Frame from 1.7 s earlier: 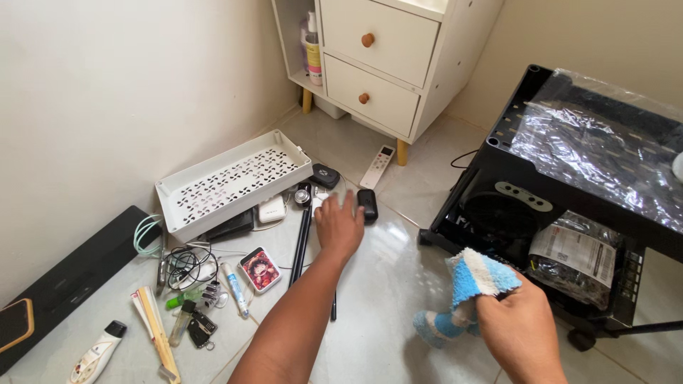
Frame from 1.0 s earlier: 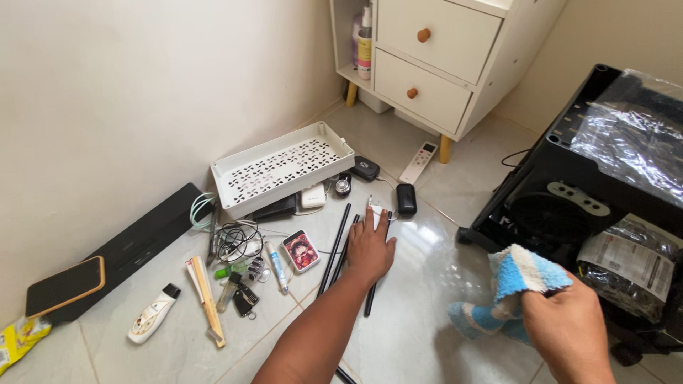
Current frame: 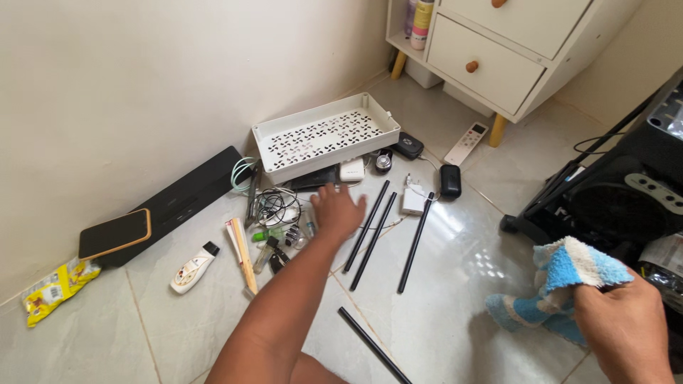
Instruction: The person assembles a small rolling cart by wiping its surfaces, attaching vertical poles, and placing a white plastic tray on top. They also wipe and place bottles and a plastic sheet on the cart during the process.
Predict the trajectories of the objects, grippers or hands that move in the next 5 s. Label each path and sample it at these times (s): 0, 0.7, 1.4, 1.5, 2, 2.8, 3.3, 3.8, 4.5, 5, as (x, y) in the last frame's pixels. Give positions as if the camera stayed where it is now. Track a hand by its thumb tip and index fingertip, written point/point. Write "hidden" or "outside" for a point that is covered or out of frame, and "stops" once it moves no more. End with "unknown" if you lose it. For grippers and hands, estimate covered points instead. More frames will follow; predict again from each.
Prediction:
blue and white striped cloth: (560, 283) (577, 286) (630, 283) outside (557, 260) (504, 300) (599, 263) (632, 288) (598, 283) (648, 281)
black pole: (374, 241) (401, 181) (603, 316) (578, 297) (520, 222) (422, 174) (547, 233) (594, 211) outside outside
black pole: (366, 226) (396, 183) (628, 327) (620, 317) (668, 205) (376, 166) (520, 240) (620, 296) (621, 132) outside
left hand: (366, 198)/(344, 186) (401, 195)/(393, 202) (556, 329)/(533, 329) (548, 321)/(520, 326) (507, 242)/(502, 252) (377, 144)/(395, 152) (542, 237)/(544, 254) (594, 308)/(586, 312) (632, 148)/(633, 142) outside
right hand: (580, 282)/(584, 276) (594, 277)/(574, 272) outside outside (557, 261)/(555, 242) (579, 256)/(548, 272) outside/(617, 229) (654, 250)/(624, 292) (619, 247)/(598, 249) (674, 239)/(637, 251)

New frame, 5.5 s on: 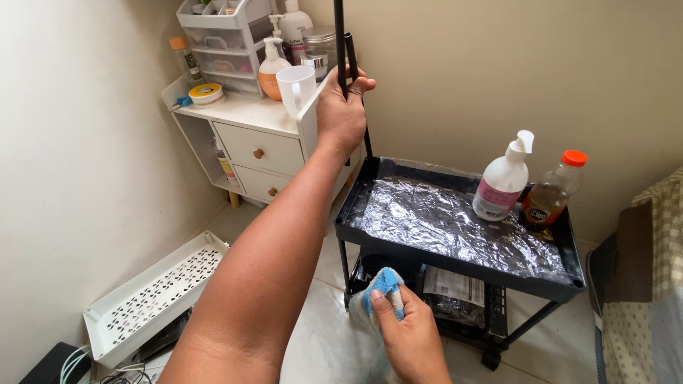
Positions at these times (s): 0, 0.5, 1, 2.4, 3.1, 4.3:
blue and white striped cloth: (376, 309) (376, 300) (394, 295) (402, 292) (393, 294) (395, 313)
black pole: (343, 77) (364, 69) (371, 69) (358, 68) (358, 58) (308, 141)
left hand: (363, 75)/(363, 81) (372, 79)/(372, 86) (374, 83)/(373, 86) (369, 70)/(370, 73) (378, 56)/(381, 50) (318, 128)/(330, 159)
right hand: (375, 292)/(369, 303) (376, 287)/(371, 297) (398, 277)/(394, 275) (406, 281)/(403, 277) (402, 282)/(399, 275) (404, 278)/(390, 287)

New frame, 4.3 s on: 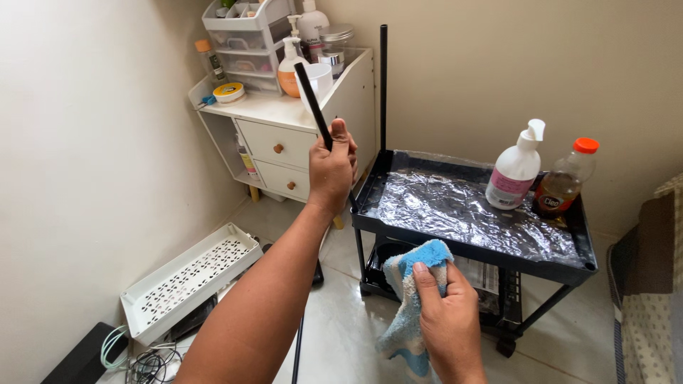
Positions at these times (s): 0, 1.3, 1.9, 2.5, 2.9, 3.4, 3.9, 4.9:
blue and white striped cloth: (411, 299) (409, 309) (362, 338) (345, 371) (381, 355) (362, 337) (364, 333) (361, 345)
black pole: (327, 137) (351, 145) (363, 154) stops
black pole: (299, 343) (299, 343) (299, 343) (299, 343) (299, 343) (287, 344) (299, 331) (357, 354)
left hand: (337, 124)/(348, 153) (363, 134)/(365, 158) (350, 320)/(353, 316) (329, 350)/(335, 338) (302, 317)/(306, 317) (292, 328)/(286, 325) (299, 350)/(295, 348) (344, 372)/(345, 378)
right hand: (419, 265)/(406, 274) (427, 266)/(415, 278) (354, 311)/(359, 313) (359, 351)/(367, 333) (390, 314)/(397, 325) (379, 298)/(375, 304) (386, 293)/(370, 297) (387, 289)/(371, 301)

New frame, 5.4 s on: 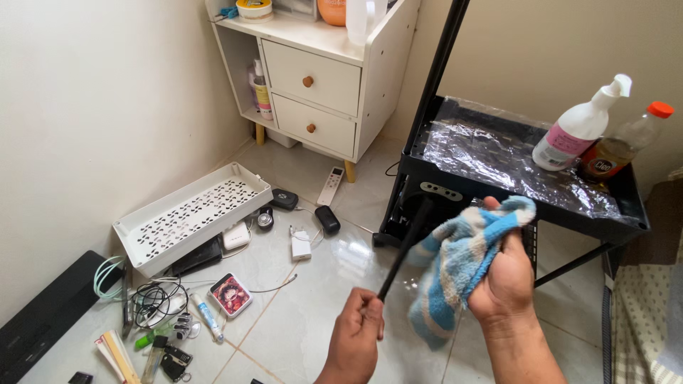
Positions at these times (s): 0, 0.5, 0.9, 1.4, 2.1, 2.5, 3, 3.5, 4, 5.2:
blue and white striped cloth: (461, 261) (353, 276) (370, 332) (399, 291) (592, 283) (584, 288) (579, 290) (562, 286) (554, 282) (522, 281)
black pole: (397, 267) (374, 307) (326, 248) (261, 245) (603, 110) outside outside outside outside (646, 144)
left hand: (381, 301)/(383, 312) (354, 278)/(351, 266) (337, 248)/(346, 253) (211, 226)/(237, 220) (621, 79)/(629, 46) outside outside outside outside outside/(660, 182)
right hand: (511, 214)/(481, 199) (377, 258)/(369, 264) (349, 285)/(356, 300) (404, 255)/(408, 262) (614, 235)/(646, 237) (604, 238)/(607, 221) (595, 237)/(605, 220) (582, 238)/(593, 220) (572, 235)/(586, 215) (525, 245)/(531, 246)

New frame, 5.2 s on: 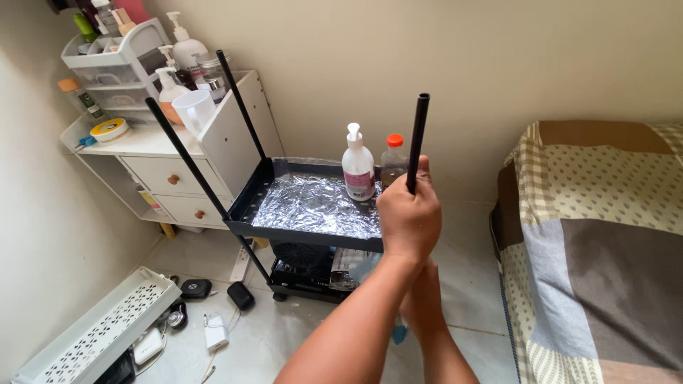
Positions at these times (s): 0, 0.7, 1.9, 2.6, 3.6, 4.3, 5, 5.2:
blue and white striped cloth: (393, 304) (387, 310) (331, 381) (323, 360) (313, 332) (301, 363) (396, 304) (389, 307)
black pole: (413, 171) (397, 181) hidden (397, 194) stops
black pole: hidden hidden outside (257, 357) hidden (230, 250) (277, 232) (274, 224)
left hand: (425, 161)/(425, 200) (434, 202)/(412, 186) outside (255, 369)/(255, 365) (310, 362)/(320, 359) (240, 269)/(262, 261) (310, 228)/(300, 235) (303, 230)/(282, 225)
right hand: (388, 269)/(395, 267) (396, 250)/(408, 233) (310, 345)/(319, 337) (316, 304)/(308, 312) (328, 286)/(317, 310) (306, 305)/(308, 308) (393, 263)/(406, 233) (383, 266)/(386, 246)

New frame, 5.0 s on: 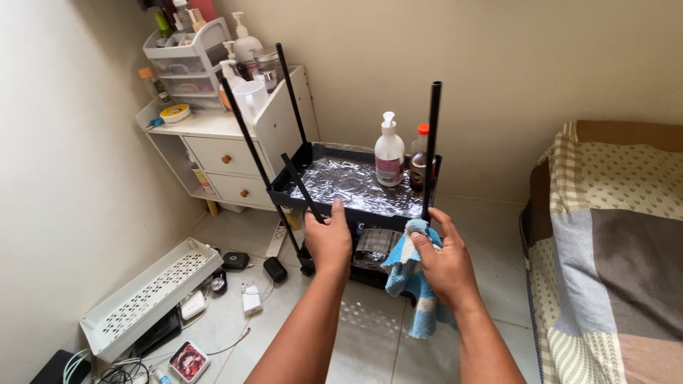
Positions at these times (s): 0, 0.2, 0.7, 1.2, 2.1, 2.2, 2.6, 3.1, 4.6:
blue and white striped cloth: (414, 275) (408, 274) (377, 292) (309, 331) (431, 309) (423, 303) (397, 312) (416, 281) (391, 308)
black pole: (309, 203) (307, 197) (305, 202) (294, 191) (323, 253) (318, 250) (284, 225) (334, 184) (360, 160)
black rolling cart: (357, 208) (349, 205) (358, 215) (365, 233) (363, 235) (359, 234) (354, 226) (340, 221) (340, 221)
left hand: (339, 201)/(330, 207) (333, 203)/(314, 199) (323, 208)/(324, 211) (298, 196)/(310, 207) (338, 263)/(340, 253) (332, 261)/(334, 253) (301, 232)/(304, 224) (356, 204)/(354, 196) (355, 257)/(344, 242)
right hand: (414, 237)/(427, 212) (404, 238)/(407, 221) (367, 269)/(366, 244) (301, 319)/(312, 252) (421, 257)/(415, 233) (416, 256)/(412, 229) (387, 262)/(387, 234) (432, 237)/(429, 243) (349, 171)/(350, 164)

